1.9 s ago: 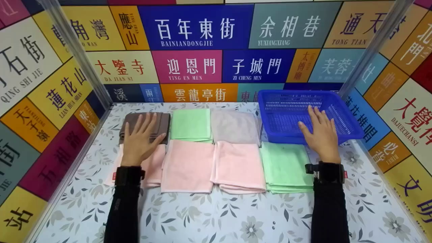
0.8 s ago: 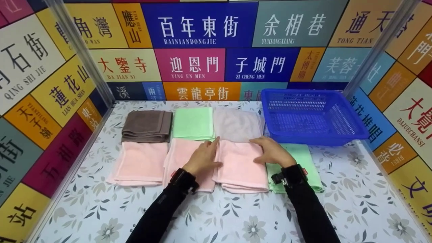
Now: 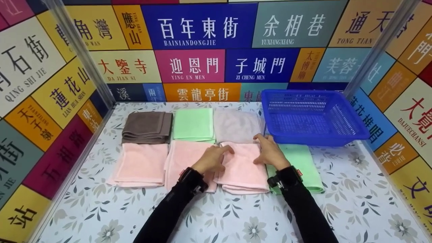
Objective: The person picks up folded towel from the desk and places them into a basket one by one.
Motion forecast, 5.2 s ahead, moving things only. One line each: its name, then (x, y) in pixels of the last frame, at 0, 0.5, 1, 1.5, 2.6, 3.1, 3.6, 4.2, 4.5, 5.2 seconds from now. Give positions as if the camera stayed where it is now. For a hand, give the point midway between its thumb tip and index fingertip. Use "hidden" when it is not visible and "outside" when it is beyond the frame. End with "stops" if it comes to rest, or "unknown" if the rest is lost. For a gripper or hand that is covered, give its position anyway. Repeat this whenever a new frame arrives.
pink folded towel: (243, 167) (244, 167) (242, 165) (243, 154) (292, 106) (290, 114) (285, 117) stops
left hand: (232, 159) (234, 163) (233, 157) (234, 146) (283, 106) (282, 120) (285, 127) (286, 126) (291, 124) (270, 134)
right hand: (258, 148) (256, 152) (255, 147) (257, 135) (310, 95) (304, 110) (298, 122) (298, 125) (301, 114) (294, 130)

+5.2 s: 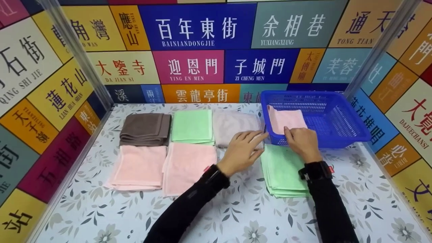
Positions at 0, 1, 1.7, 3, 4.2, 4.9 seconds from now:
pink folded towel: (190, 168) (192, 169) (226, 171) (233, 172) (233, 166) (237, 155)
left hand: (270, 136) (183, 161) (216, 163) (222, 164) (227, 164) (230, 151)
right hand: (294, 132) (295, 133) (295, 132) (247, 153) (245, 153) (251, 141)

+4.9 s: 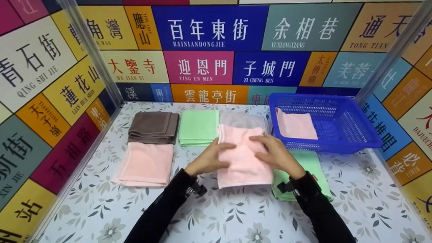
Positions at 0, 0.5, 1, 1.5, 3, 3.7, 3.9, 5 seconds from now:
pink folded towel: (244, 157) (266, 136) (287, 121) (298, 118) (297, 122) stops
pale grayish-pink folded towel: (244, 120) (244, 120) (244, 120) (244, 120) (244, 120) (244, 120) (244, 120) (247, 133)
left hand: (237, 153) (255, 133) (276, 119) (288, 118) (298, 131) (298, 125) (285, 113) (248, 131)
right hand: (258, 143) (285, 128) (309, 116) (320, 115) (310, 128) stops

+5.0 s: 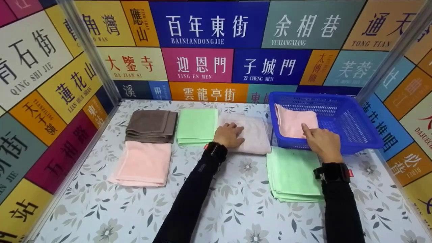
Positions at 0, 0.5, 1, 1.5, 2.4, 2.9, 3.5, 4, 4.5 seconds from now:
pale grayish-pink folded towel: (246, 134) (245, 139) (245, 150) (244, 163) (242, 168) (243, 168) (242, 168) (241, 164) (245, 152)
left hand: (248, 130) (248, 137) (247, 147) (246, 160) (232, 151) (235, 155) (238, 159) (234, 162) (239, 154)
right hand: (307, 128) (308, 130) (308, 130) (308, 129) (300, 125) (266, 156) (254, 158) (252, 156) (258, 141)

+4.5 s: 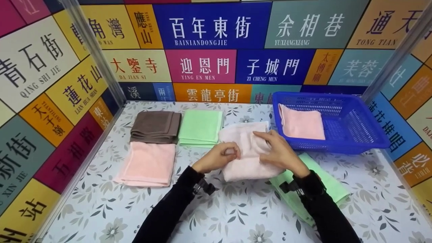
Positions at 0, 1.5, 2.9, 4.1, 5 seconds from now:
pale grayish-pink folded towel: (248, 152) (313, 112) (304, 121) stops
left hand: (242, 154) (307, 115) (303, 126) (284, 142) (287, 176)
right hand: (262, 141) (336, 107) (322, 126) (324, 121) (325, 128)

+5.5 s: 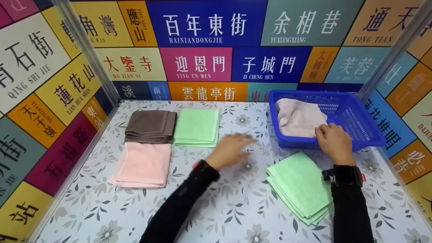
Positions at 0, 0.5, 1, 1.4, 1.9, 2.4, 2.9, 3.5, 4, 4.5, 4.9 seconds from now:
green folded towel: (300, 188) (300, 188) (300, 188) (303, 187) (274, 183) (251, 181) (250, 181) (252, 175) (265, 146) (284, 121) (298, 107)
left hand: (259, 145) (209, 132) (209, 133) (208, 133) (213, 132) (238, 156) (244, 164) (246, 153) (260, 129) (279, 118) (291, 107)
right hand: (321, 126) (320, 126) (317, 145) (308, 166) (285, 163) (263, 163) (260, 164) (262, 157) (279, 129) (298, 121) (312, 108)

